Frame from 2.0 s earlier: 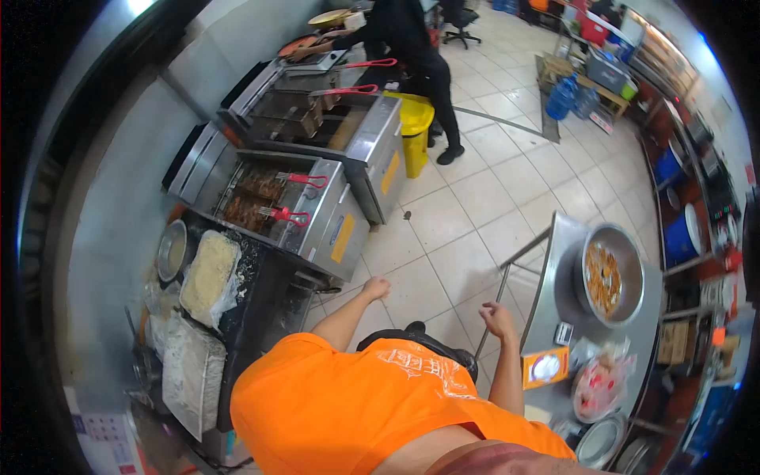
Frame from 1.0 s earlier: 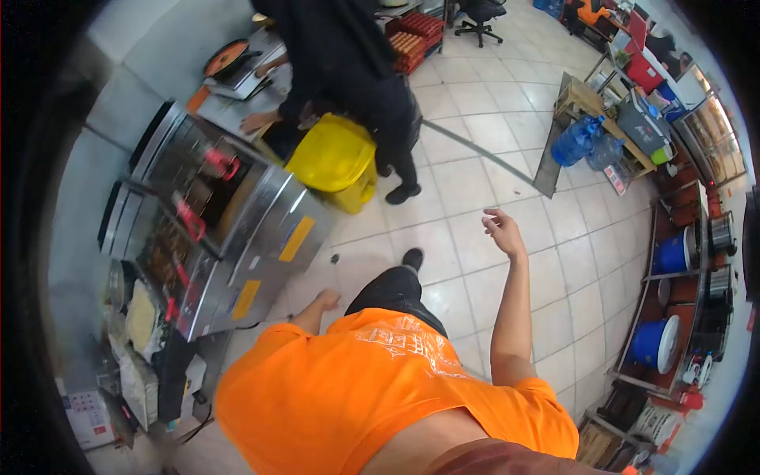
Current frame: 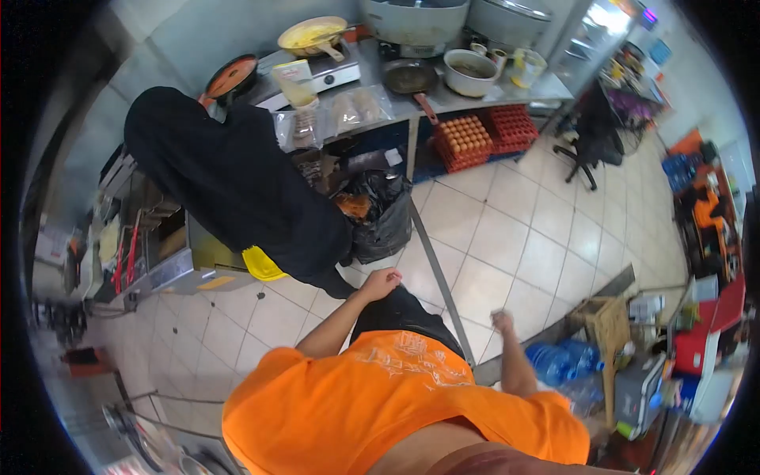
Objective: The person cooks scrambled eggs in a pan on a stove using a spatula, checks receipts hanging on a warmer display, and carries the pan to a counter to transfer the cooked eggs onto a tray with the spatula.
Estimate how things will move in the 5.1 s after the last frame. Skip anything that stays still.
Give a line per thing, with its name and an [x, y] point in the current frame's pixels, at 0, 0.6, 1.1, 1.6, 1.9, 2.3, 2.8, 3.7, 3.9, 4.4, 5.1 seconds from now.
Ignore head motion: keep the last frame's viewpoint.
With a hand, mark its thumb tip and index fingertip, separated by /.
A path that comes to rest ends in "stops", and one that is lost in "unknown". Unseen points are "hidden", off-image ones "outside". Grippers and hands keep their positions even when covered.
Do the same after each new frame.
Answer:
slotted spatula: hidden [335, 21] [332, 20] [333, 14] [330, 22] [312, 27] [318, 18] [332, 14] [325, 14] [303, 25] [329, 7]
left hand: [396, 275]/[397, 274] [349, 123]/[356, 123] [325, 77]/[335, 80] [329, 88]/[330, 91] [325, 67]/[338, 71] [329, 51]/[334, 53] stops
right hand: [491, 311]/[490, 313] [374, 33]/[374, 23] [341, 20]/[341, 21] outside/[346, 1] [345, 13]/[345, 15] [321, 25]/[324, 26] [327, 1]/[326, 2] [340, 8]/[342, 9] [332, 7]/[334, 7] [313, 12]/[311, 14] outside

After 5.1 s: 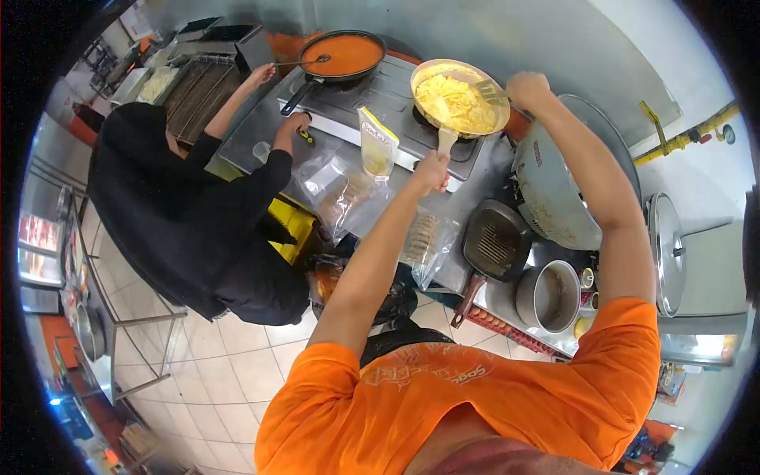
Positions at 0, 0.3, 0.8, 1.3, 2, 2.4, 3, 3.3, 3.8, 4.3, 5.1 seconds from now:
slotted spatula: [499, 94] [502, 106] [479, 83] [461, 95] [485, 124] [477, 93] [507, 117] [497, 100] [478, 96] [461, 103] [461, 95]
left hand: [448, 150]/[445, 157] [448, 152]/[446, 155] [449, 156]/[437, 143] [450, 156]/[436, 142] [451, 154]/[450, 157] stops
right hand: [515, 88]/[520, 89] [506, 104]/[508, 106] [493, 89]/[492, 85] [488, 97]/[481, 92] [516, 116]/[516, 115] [496, 94]/[497, 96] [523, 96]/[519, 92] [512, 96]/[512, 95] [500, 91]/[504, 93] [480, 106]/[480, 107] [476, 105]/[476, 105]

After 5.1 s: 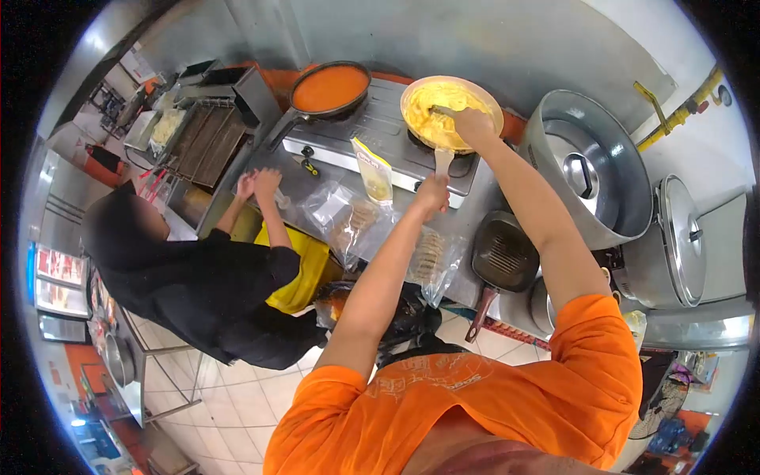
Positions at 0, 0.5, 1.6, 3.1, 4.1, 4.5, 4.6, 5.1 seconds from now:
slotted spatula: [446, 112] [446, 136] [479, 101] [459, 101] [482, 128] [482, 103] [479, 98] [454, 85]
right hand: [462, 119]/[463, 119] [464, 125]/[470, 125] [491, 101]/[492, 101] [482, 83]/[482, 82] [481, 100]/[484, 97] [496, 101]/[499, 102] [498, 98]/[499, 99] [480, 80]/[481, 77]

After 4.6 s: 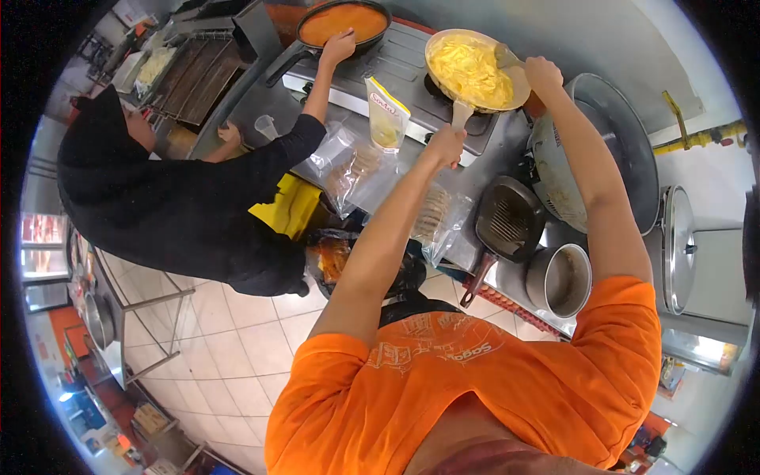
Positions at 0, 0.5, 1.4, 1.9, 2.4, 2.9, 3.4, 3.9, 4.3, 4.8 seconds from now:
slotted spatula: [512, 61] [485, 42] [499, 89] [469, 54] [504, 50] [525, 75] [491, 69] [491, 69] [505, 90] [516, 94]
right hand: [532, 65]/[532, 66] [515, 43]/[516, 40] [538, 89]/[535, 87] [490, 65]/[489, 65] [516, 65]/[518, 70] [538, 78]/[545, 85] [516, 75]/[518, 74] [517, 69]/[521, 70] [528, 81]/[528, 79] [527, 69]/[526, 66]

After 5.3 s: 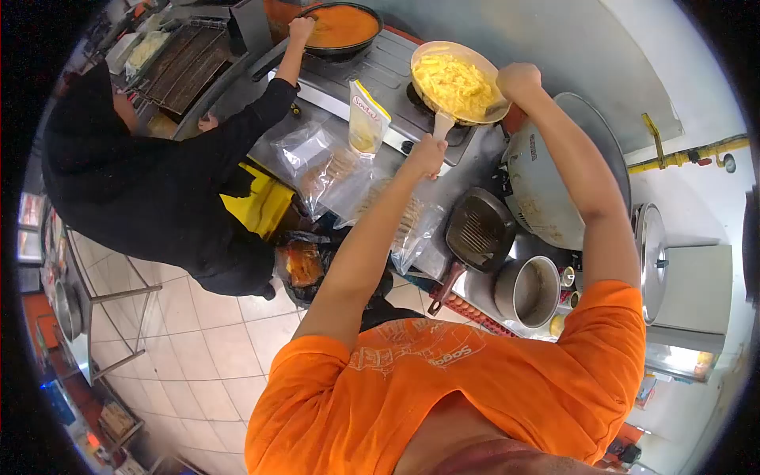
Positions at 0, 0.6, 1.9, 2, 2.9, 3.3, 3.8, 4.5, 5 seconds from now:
slotted spatula: [499, 104] [477, 102] [478, 90] [480, 92] [450, 97] [507, 89] [484, 74] [467, 80] [470, 83]
right hand: [512, 82]/[513, 81] [507, 106]/[510, 109] [501, 93]/[502, 93] [503, 94]/[507, 95] [477, 100]/[476, 99] [516, 92]/[535, 103] [493, 76]/[493, 75] [488, 86]/[489, 88] [497, 79]/[501, 77]

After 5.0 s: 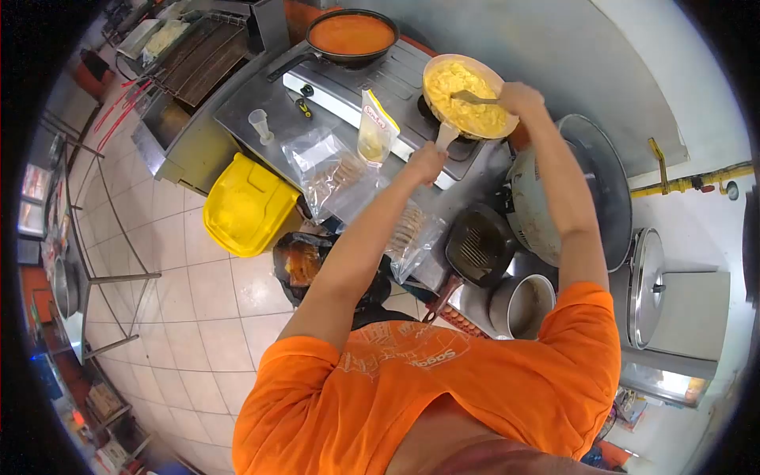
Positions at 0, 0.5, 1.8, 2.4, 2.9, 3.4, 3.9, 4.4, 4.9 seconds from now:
slotted spatula: [480, 100] [497, 104] [493, 78] [465, 76] [495, 98] [470, 91] [496, 100] [508, 108] [498, 107]
right hand: [507, 98]/[511, 95] [520, 93]/[517, 89] [514, 84]/[512, 81] [491, 72]/[487, 67] [519, 80]/[521, 81] [482, 80]/[485, 81] [512, 87]/[511, 87] [524, 97]/[525, 93] [513, 102]/[513, 103]

